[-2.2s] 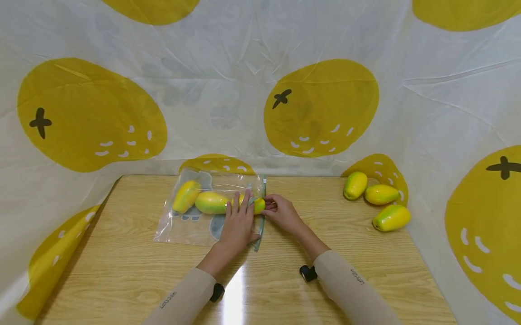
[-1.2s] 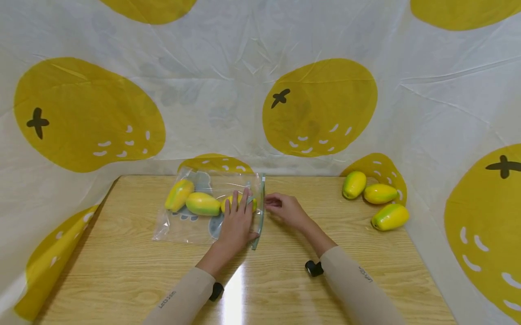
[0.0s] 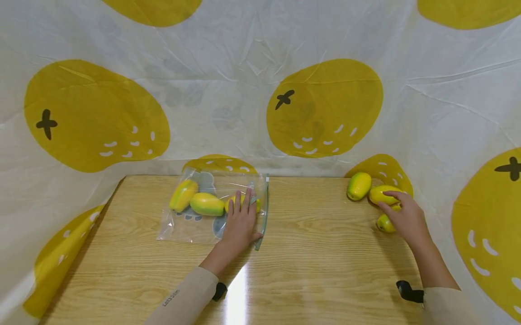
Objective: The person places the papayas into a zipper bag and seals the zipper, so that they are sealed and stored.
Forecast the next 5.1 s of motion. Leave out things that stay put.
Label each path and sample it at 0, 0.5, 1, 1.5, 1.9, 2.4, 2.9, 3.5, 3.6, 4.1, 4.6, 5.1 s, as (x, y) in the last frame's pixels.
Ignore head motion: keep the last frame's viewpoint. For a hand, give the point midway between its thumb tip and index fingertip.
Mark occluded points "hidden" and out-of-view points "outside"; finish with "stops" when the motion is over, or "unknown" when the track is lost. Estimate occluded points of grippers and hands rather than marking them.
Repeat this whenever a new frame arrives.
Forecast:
yellow-green papaya: (207, 204) (207, 204) (207, 204) (207, 204) (207, 204) (207, 204) (207, 204) (207, 204) (207, 204) (194, 213) (188, 217) (186, 220)
yellow-green papaya: (243, 205) (243, 205) (243, 205) (243, 205) (243, 205) (243, 205) (243, 205) (243, 205) (243, 205) (228, 207) (222, 208) (219, 206)
yellow-green papaya: (391, 220) (392, 218) (393, 218) (389, 217) (378, 211) (335, 206) (304, 205) (279, 209) (277, 209) (266, 206) (261, 205) (250, 204)
right hand: (387, 198) (403, 211) (402, 214) (399, 213) (388, 206) (344, 202) (311, 202) (286, 206) (284, 206) (275, 203) (270, 202) (266, 204)

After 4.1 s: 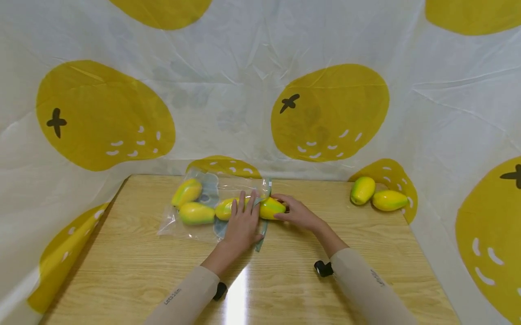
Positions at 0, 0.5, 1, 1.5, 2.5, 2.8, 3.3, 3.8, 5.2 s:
yellow-green papaya: (231, 209) (225, 209) (222, 207) stops
yellow-green papaya: (269, 209) (264, 207) (253, 206) stops
yellow-green papaya: (391, 200) (391, 200) (391, 200) (391, 200) (391, 200) (385, 199) (384, 200) (383, 201) (374, 223)
right hand: (278, 206) (273, 204) (269, 207) (270, 207) (355, 190) (380, 186) (389, 192) (389, 199) (379, 220)

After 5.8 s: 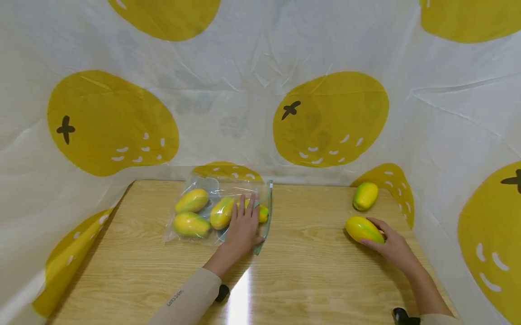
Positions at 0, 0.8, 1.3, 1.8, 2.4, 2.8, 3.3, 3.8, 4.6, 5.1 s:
yellow-green papaya: (222, 212) (222, 212) (222, 212) (222, 212) (211, 208) stops
yellow-green papaya: (252, 211) (252, 211) (252, 211) (252, 211) (233, 202) (231, 205) stops
yellow-green papaya: (364, 231) (322, 219) (294, 216) (282, 215) (269, 212) (261, 212) (257, 213) stops
right hand: (371, 228) (328, 217) (301, 215) (289, 214) (275, 210) (272, 209) (270, 210) (284, 207) (370, 187) (377, 190)

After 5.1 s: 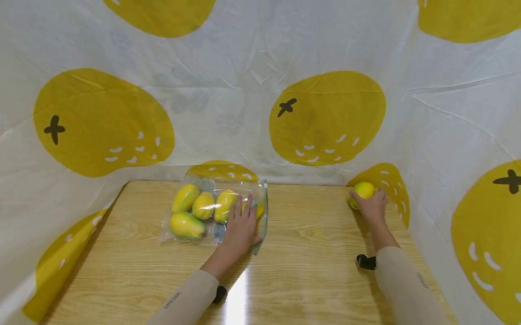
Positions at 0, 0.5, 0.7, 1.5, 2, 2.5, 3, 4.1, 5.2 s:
yellow-green papaya: (252, 212) (252, 212) (252, 212) (252, 212) (252, 212) (245, 211) (237, 209) (226, 220) (222, 224)
yellow-green papaya: (361, 194) (361, 193) (360, 195) (321, 209) (294, 211) (274, 215) (267, 206) (259, 207) (248, 201)
right hand: (374, 189) (372, 194) (371, 195) (330, 209) (302, 212) (282, 214) (275, 208) (269, 209) (260, 206)

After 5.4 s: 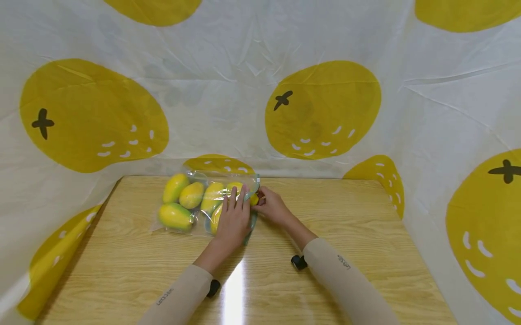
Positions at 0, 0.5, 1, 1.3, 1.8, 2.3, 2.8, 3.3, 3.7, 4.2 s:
right hand: (257, 201) (259, 201) (271, 199) (281, 198) (286, 199) (281, 186) (267, 179) (264, 180) stops

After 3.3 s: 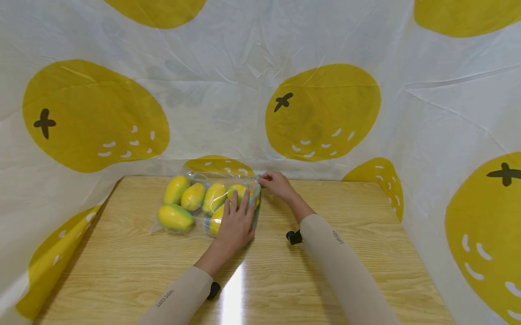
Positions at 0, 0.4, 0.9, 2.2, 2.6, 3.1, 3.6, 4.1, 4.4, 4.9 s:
clear zipper bag: (207, 206) (207, 206) (208, 208) (211, 209) (211, 209) (217, 207) (223, 207) (231, 206) stops
yellow-green papaya: (176, 190) (176, 190) (176, 190) (176, 190) (176, 190) (186, 192) (188, 196) (188, 202) stops
yellow-green papaya: (175, 218) (175, 218) (175, 218) (175, 218) (175, 218) (179, 217) (181, 220) (211, 236) stops
yellow-green papaya: (193, 197) (193, 197) (193, 197) (193, 197) (193, 197) (202, 197) (203, 196) hidden hidden hidden
yellow-green papaya: (214, 199) (214, 199) (214, 199) (214, 199) (214, 199) (221, 203) (228, 207) stops
yellow-green papaya: (217, 219) (217, 219) (217, 219) (217, 219) (217, 219) (235, 222) (241, 224) (246, 221) (248, 221) (250, 221)
yellow-green papaya: (242, 196) (242, 196) (242, 196) (242, 196) (242, 196) (254, 198) (256, 197) (255, 192) stops
left hand: (260, 216) (263, 217) (252, 203) (262, 179) (261, 180) (261, 170) (260, 166) (256, 160) stops
right hand: (264, 181) (264, 181) (265, 184) (265, 184) (265, 185) (268, 190) (272, 200) (280, 214) (286, 223) (294, 235)

